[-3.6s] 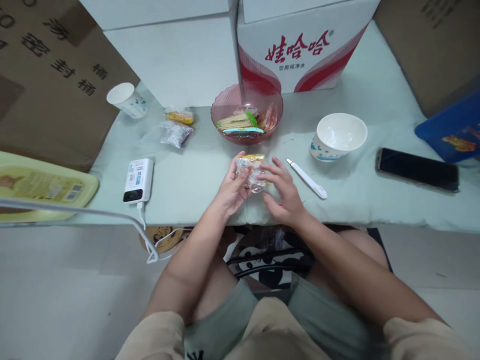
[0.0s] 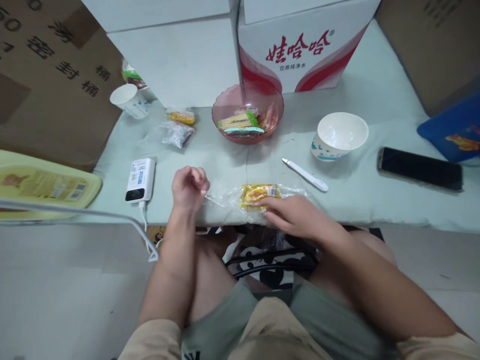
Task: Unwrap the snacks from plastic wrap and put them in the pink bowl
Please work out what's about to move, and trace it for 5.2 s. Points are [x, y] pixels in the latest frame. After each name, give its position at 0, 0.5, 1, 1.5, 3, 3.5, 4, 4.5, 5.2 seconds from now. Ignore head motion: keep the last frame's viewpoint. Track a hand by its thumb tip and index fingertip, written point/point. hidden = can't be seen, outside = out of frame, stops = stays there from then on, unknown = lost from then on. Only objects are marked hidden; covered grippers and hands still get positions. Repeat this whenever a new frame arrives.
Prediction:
yellow snack packet: [259, 196] [260, 191] [265, 181] [237, 91] [248, 102] stops
clear plastic wrap: [251, 198] [256, 205] [243, 176] [235, 176] [245, 193] [245, 186] [241, 184] [246, 187] [244, 189]
left hand: [198, 165]/[199, 182] [253, 202]/[252, 190] [214, 165]/[211, 176] [206, 169]/[202, 175] [201, 154]/[194, 160] [215, 166]/[205, 158] [204, 158]/[199, 160] [203, 169]/[198, 169] [209, 168]/[209, 173]
right hand: [268, 213]/[258, 207] [269, 200]/[262, 183] [267, 190]/[260, 169] [260, 102]/[263, 112] [289, 173]/[285, 166] [289, 168]/[288, 158] [288, 171]/[286, 165] [300, 159]/[295, 154] [286, 177]/[282, 164]

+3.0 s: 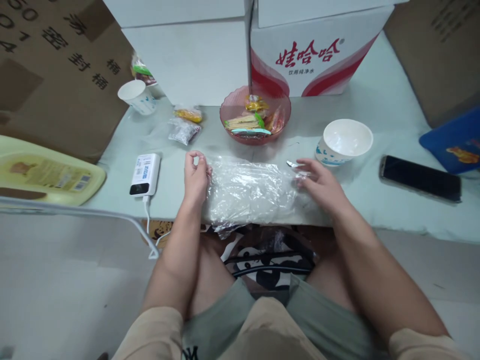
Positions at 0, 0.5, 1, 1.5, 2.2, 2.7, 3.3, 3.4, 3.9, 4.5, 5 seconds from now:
clear plastic wrap: [250, 192] [250, 185] [246, 184] [250, 187] [248, 188] [253, 182] [243, 197] [233, 201] [262, 211] [260, 186] [254, 185]
left hand: [208, 152]/[201, 157] [222, 164]/[212, 156] [211, 156]/[205, 158] [210, 166]/[204, 166] [215, 166]/[215, 171] [219, 166]/[215, 170] [226, 189]/[219, 173] [227, 194]/[222, 176] [229, 179]/[219, 160] [221, 161]/[227, 156] [248, 181]/[231, 153]
right hand: [294, 175]/[290, 168] [295, 170]/[293, 161] [294, 173]/[291, 167] [306, 161]/[300, 157] [290, 179]/[286, 166] [299, 169]/[301, 171] [286, 176]/[282, 164] [264, 197]/[259, 183] [273, 206]/[276, 206] [269, 186]/[271, 189] [268, 188]/[277, 156]

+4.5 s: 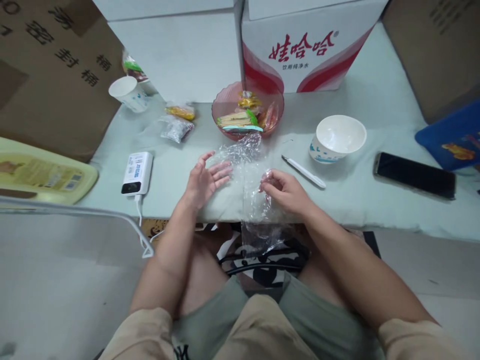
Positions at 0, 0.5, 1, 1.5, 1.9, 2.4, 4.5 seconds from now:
left hand: [210, 160]/[218, 154] [239, 179]/[222, 152] [239, 185]/[239, 183] [240, 177]/[233, 167] [244, 179]/[236, 171] [242, 180]/[241, 172] [254, 171]/[255, 174]
right hand: [260, 185]/[262, 187] [259, 187]/[269, 154] [262, 185]/[260, 187] [256, 188]/[265, 162] [261, 180]/[266, 173] [264, 182]/[261, 177] [324, 131]/[328, 135]

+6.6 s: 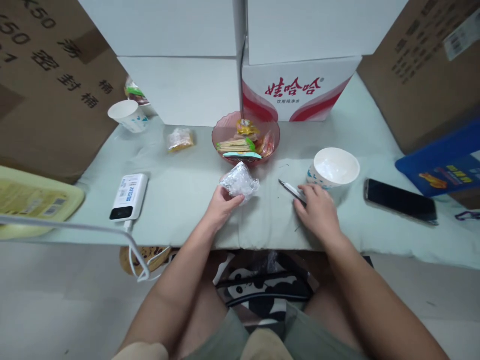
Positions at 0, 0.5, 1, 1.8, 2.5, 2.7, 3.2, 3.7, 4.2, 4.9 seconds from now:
white utility knife: [295, 194] [268, 203] [288, 195] stops
purple and white snack packet: [239, 181] [244, 185] [247, 212] [261, 198] [255, 205] [257, 214] [246, 208] [245, 205] [254, 205] [271, 196]
clear plastic wrap: [241, 182] [245, 187] [244, 216] [262, 202] [253, 210] [259, 219] [249, 211] [244, 211] [259, 207] [261, 214]
left hand: [246, 194]/[236, 178] [248, 197]/[238, 185] [243, 211]/[245, 205] [255, 221]/[254, 198] [213, 191]/[209, 183] [244, 216]/[243, 205] [229, 193]/[225, 190] [216, 184]/[216, 189] [213, 183]/[206, 193] [240, 197]/[236, 203]
right hand: [298, 197]/[296, 190] [270, 210]/[266, 208] [270, 213]/[269, 195] [266, 207]/[264, 204] [296, 199]/[299, 182] [277, 207]/[273, 201] [266, 217]/[260, 204] [275, 215]/[270, 208] [290, 197]/[290, 195] [275, 203]/[274, 191]

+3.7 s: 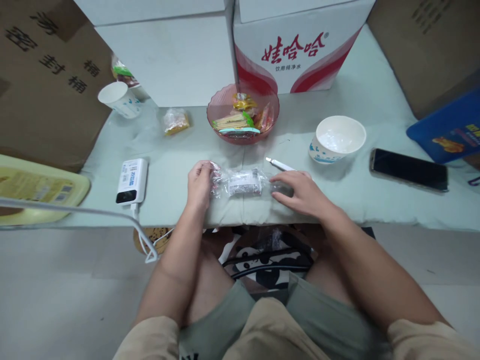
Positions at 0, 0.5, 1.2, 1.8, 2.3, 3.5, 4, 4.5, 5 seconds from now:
purple and white snack packet: [245, 183] [253, 183] [270, 173] [293, 119] [268, 107] stops
clear plastic wrap: [240, 182] [254, 179] [258, 179] [233, 176] [234, 189] [264, 204] [256, 191] [248, 188] [243, 191]
left hand: [212, 162]/[214, 167] [208, 160]/[203, 171] [235, 169]/[233, 178] [201, 160]/[201, 167] [207, 163]/[210, 173] [243, 178]/[240, 179] [225, 176]/[216, 159] [216, 182]/[216, 179] [208, 160]/[203, 165]
right hand: [274, 190]/[269, 183] [289, 170]/[289, 169] [272, 175]/[273, 165] [278, 122]/[278, 110] [254, 181]/[263, 154] [281, 172]/[295, 142] [302, 158]/[303, 150] [289, 174]/[286, 172] [282, 181]/[290, 163]

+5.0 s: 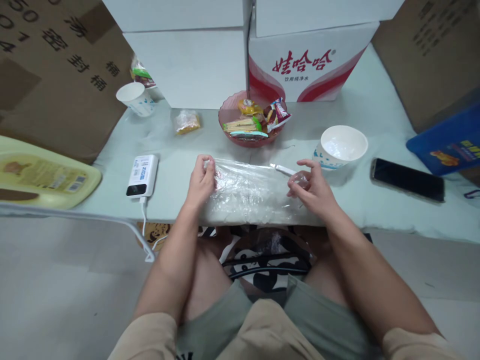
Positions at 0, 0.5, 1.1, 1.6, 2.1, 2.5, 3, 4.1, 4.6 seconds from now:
clear plastic wrap: [250, 190] [257, 189] [257, 185] [254, 189] [253, 206] [253, 203] [261, 185] [254, 191] [250, 193]
left hand: [219, 158]/[213, 163] [233, 170]/[226, 170] [224, 157]/[219, 167] [219, 152]/[216, 164] [235, 163]/[229, 170] [238, 178]/[246, 171] [208, 149]/[231, 150] [250, 190]/[218, 157] [245, 198]/[232, 163]
right hand: [288, 182]/[296, 166] [293, 173]/[296, 165] [295, 171]/[296, 166] [290, 175]/[295, 179] [291, 175]/[287, 171] [264, 200]/[263, 180] [274, 185]/[275, 172] [272, 180]/[278, 170] [268, 198]/[265, 174]

